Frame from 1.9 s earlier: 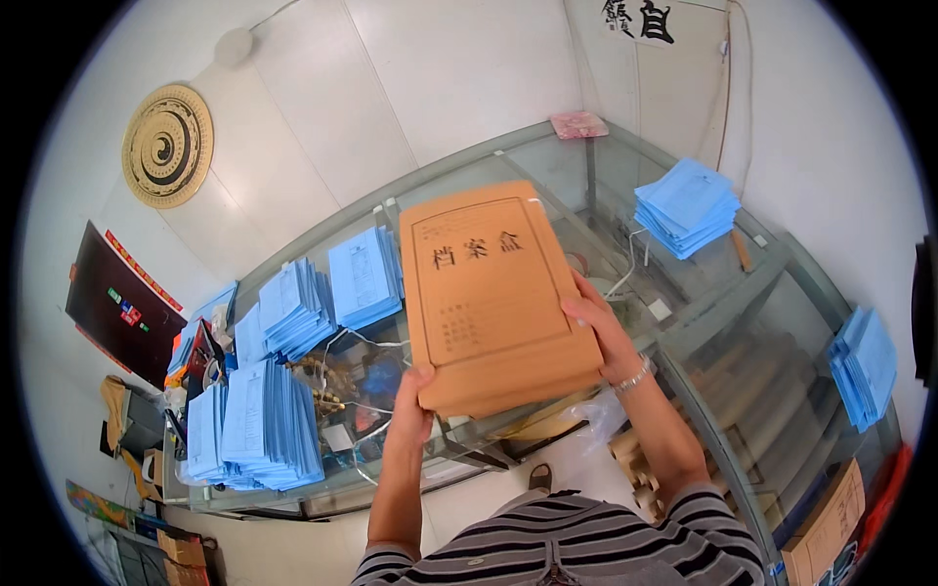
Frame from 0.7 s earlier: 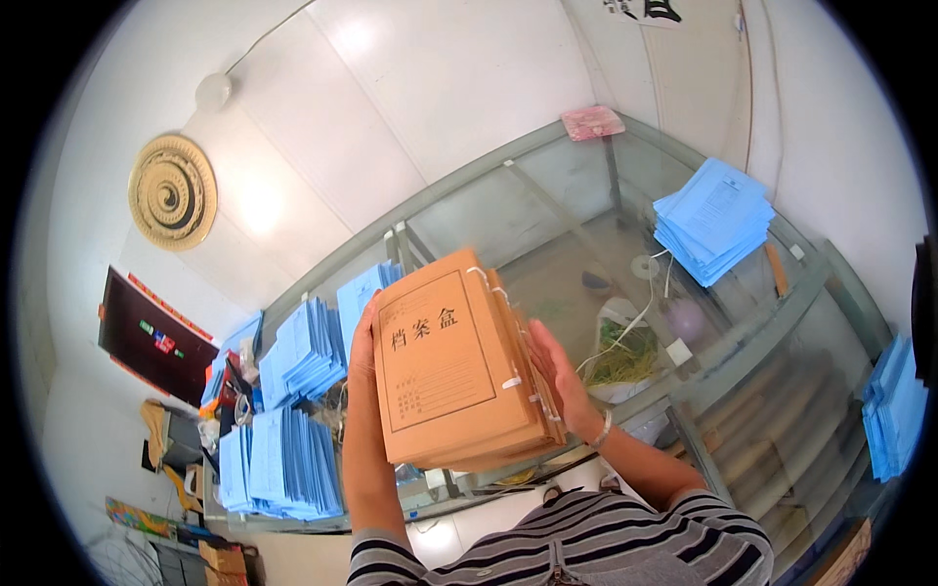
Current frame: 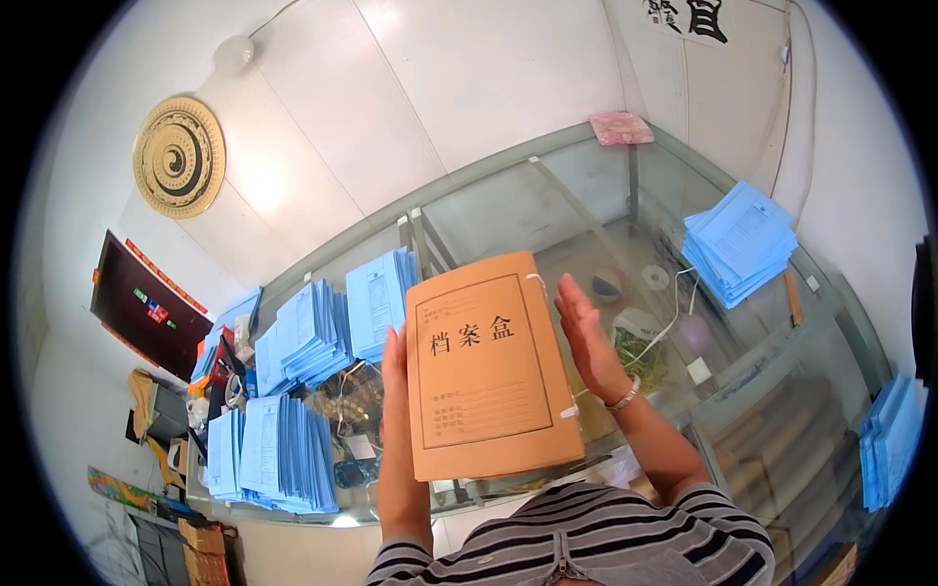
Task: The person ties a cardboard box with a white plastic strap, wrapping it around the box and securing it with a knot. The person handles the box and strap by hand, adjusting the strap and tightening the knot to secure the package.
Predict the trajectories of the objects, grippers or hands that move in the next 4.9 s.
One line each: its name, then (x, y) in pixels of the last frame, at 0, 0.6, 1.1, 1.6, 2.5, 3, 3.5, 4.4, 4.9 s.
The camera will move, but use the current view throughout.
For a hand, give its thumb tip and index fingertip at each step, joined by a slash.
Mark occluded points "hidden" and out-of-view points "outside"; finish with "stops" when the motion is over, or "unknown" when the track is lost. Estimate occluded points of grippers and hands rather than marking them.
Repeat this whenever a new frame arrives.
white plastic strap: (660, 337) (660, 337) (660, 337) (660, 337) (666, 303) (665, 336) (662, 298) (523, 320) (490, 330)
left hand: (404, 330)/(427, 316) (435, 364)/(416, 310) (497, 361)/(474, 312) (420, 311)/(426, 285) (424, 380)/(417, 400) (406, 390)/(413, 395) (437, 376)/(439, 383) (420, 386)/(416, 398) (427, 393)/(425, 396)
right hand: (588, 313)/(564, 281) (531, 337)/(523, 288) (512, 353)/(507, 312) (574, 431)/(560, 369) (638, 333)/(653, 332) (672, 316)/(669, 323) (646, 311)/(641, 304) (461, 318)/(467, 324) (453, 351)/(461, 351)

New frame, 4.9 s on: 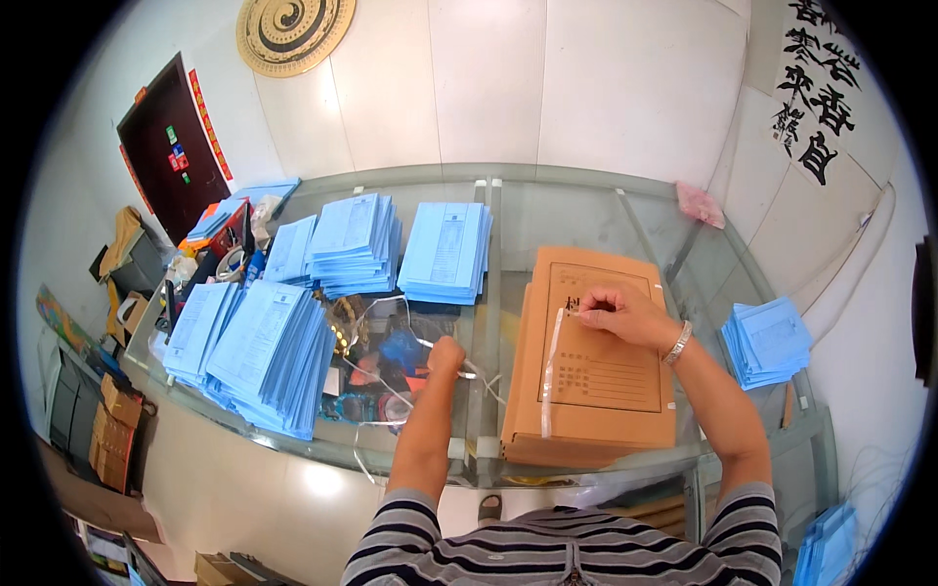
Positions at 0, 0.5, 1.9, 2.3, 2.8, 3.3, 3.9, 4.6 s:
white plastic strap: (560, 319) (549, 306) (564, 281) (593, 258) (584, 287) (599, 287) (591, 305) (591, 306)
left hand: (459, 352)/(453, 355) (448, 341)/(448, 346) (561, 276)/(547, 291) (599, 276)/(590, 283) (604, 263)/(577, 267) (565, 274)/(559, 281) (576, 304)/(573, 307) (575, 304)/(573, 307)
right hand: (584, 317)/(588, 321) (586, 312)/(592, 319) (579, 291)/(583, 301) (579, 295)/(579, 296) (582, 280)/(587, 284) (622, 245)/(614, 255) (635, 253)/(646, 247) (589, 320)/(590, 308)

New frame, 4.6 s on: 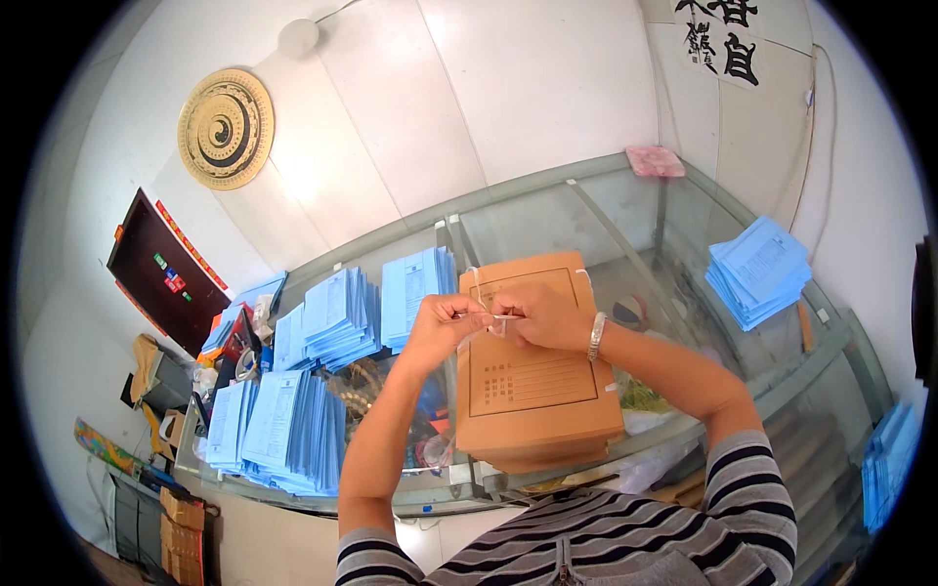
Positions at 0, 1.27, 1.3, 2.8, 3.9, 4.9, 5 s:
white plastic strap: (501, 318) (505, 315) (505, 315) (495, 321) (547, 303) (543, 315) (539, 312)
right hand: (505, 331)/(504, 320) (512, 323)/(495, 303) (514, 324)/(496, 304) (510, 312)/(502, 307) (906, 223)/(885, 195) (613, 348)/(606, 372) (614, 318)/(598, 333)

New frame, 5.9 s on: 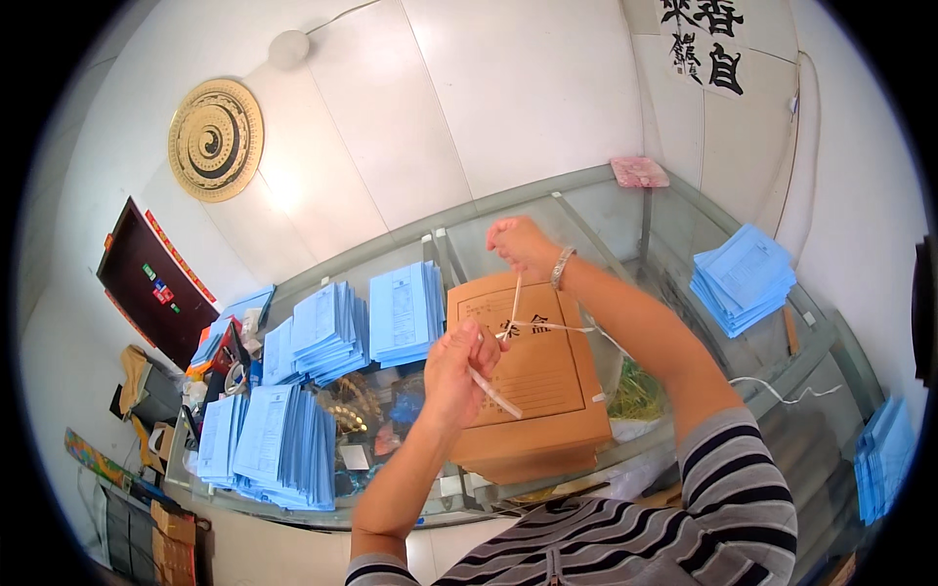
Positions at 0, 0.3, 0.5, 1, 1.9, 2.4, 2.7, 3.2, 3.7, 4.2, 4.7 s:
stack of brown cardboard archive boxes: (525, 374) (525, 374) (525, 374) (525, 374) (515, 371) (516, 375) (511, 378) (502, 390) (504, 396) (490, 441) (486, 459)
white plastic strap: (511, 325) (510, 351) (510, 368) (520, 370) (524, 391) (518, 401) (508, 409) (476, 422) (461, 423) (425, 460) (415, 467)
left hand: (470, 317)/(476, 351) (495, 366)/(501, 400) (527, 407)/(531, 434) (493, 450)/(509, 468) (505, 481)/(515, 494) (550, 464)/(534, 472) (537, 454)/(518, 438) (477, 416)/(465, 393) (458, 418)/(455, 400) (401, 426)/(395, 414) (403, 422)/(404, 403)
right hand: (490, 238)/(493, 247) (471, 269)/(477, 276) (469, 279)/(473, 285) (483, 241)/(486, 244) (495, 273)/(491, 274) (515, 298)/(513, 302) (530, 301)/(527, 304) (545, 344)/(547, 351) (552, 350)/(553, 358) (576, 397)/(579, 410) (606, 451)/(602, 456)

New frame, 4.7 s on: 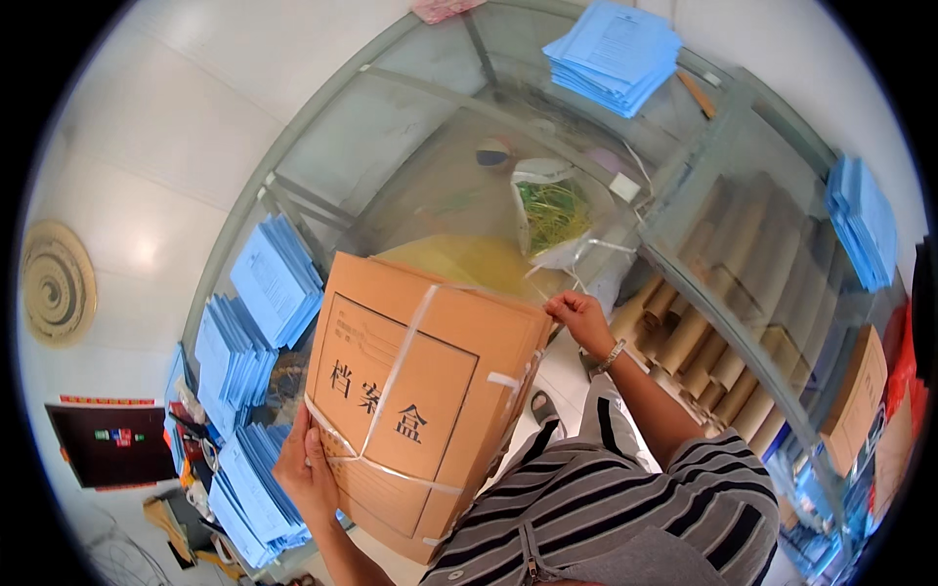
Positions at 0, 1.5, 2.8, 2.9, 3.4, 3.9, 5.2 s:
stack of brown cardboard archive boxes: (418, 403) (414, 409) (405, 409) (402, 410) (401, 414) (416, 444) (399, 433)
white plastic strap: (361, 456) (347, 447) (386, 397) (388, 401) (382, 418) (411, 485) (378, 453)
left hand: (311, 428)/(300, 405) (302, 419)/(297, 403) (277, 405)/(280, 387) (275, 410)/(279, 393) (275, 411)/(275, 396) (279, 419)/(281, 399) (269, 411)/(273, 404)
right hand: (548, 303)/(547, 310) (549, 352)/(542, 363) (541, 349)/(546, 352) (535, 358)/(544, 363) (530, 384)/(510, 377) (525, 428)/(509, 422) (486, 423)/(465, 423)

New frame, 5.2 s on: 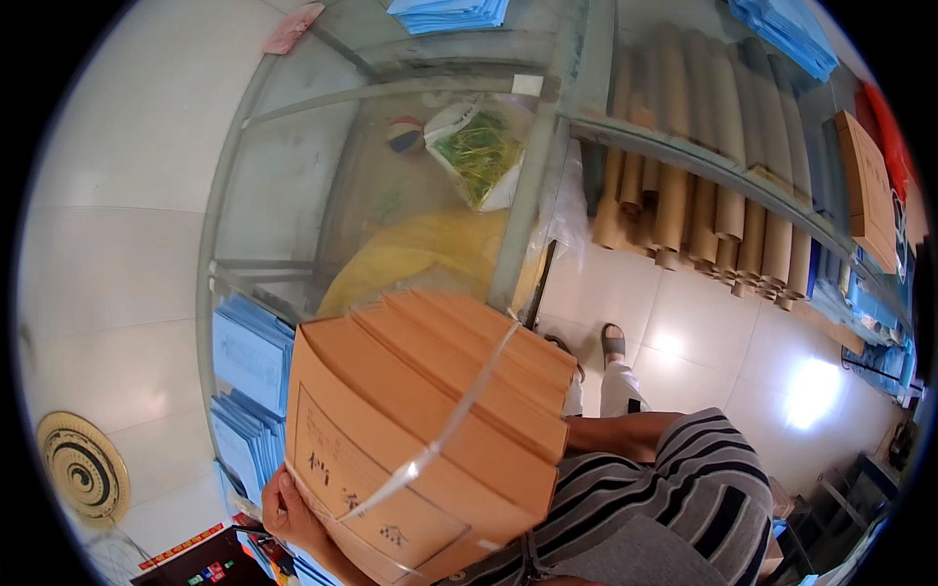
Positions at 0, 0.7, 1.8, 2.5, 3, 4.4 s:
stack of brown cardboard archive boxes: (418, 439) (421, 432) (415, 389) (426, 319) (407, 284) (329, 418)
white plastic strap: (413, 469) (400, 456) (355, 422) (388, 321) (370, 266) (282, 447)
left hand: (280, 475)/(282, 467) (279, 471)/(287, 475) (283, 465)/(287, 462) (322, 447)/(311, 426) (329, 454)/(327, 420) (323, 440)/(325, 411)
right hand: (515, 388)/(493, 398) (521, 407)/(501, 416) (483, 468)/(481, 467) (512, 409)/(512, 400) (522, 361)/(532, 360) (298, 520)/(306, 524)

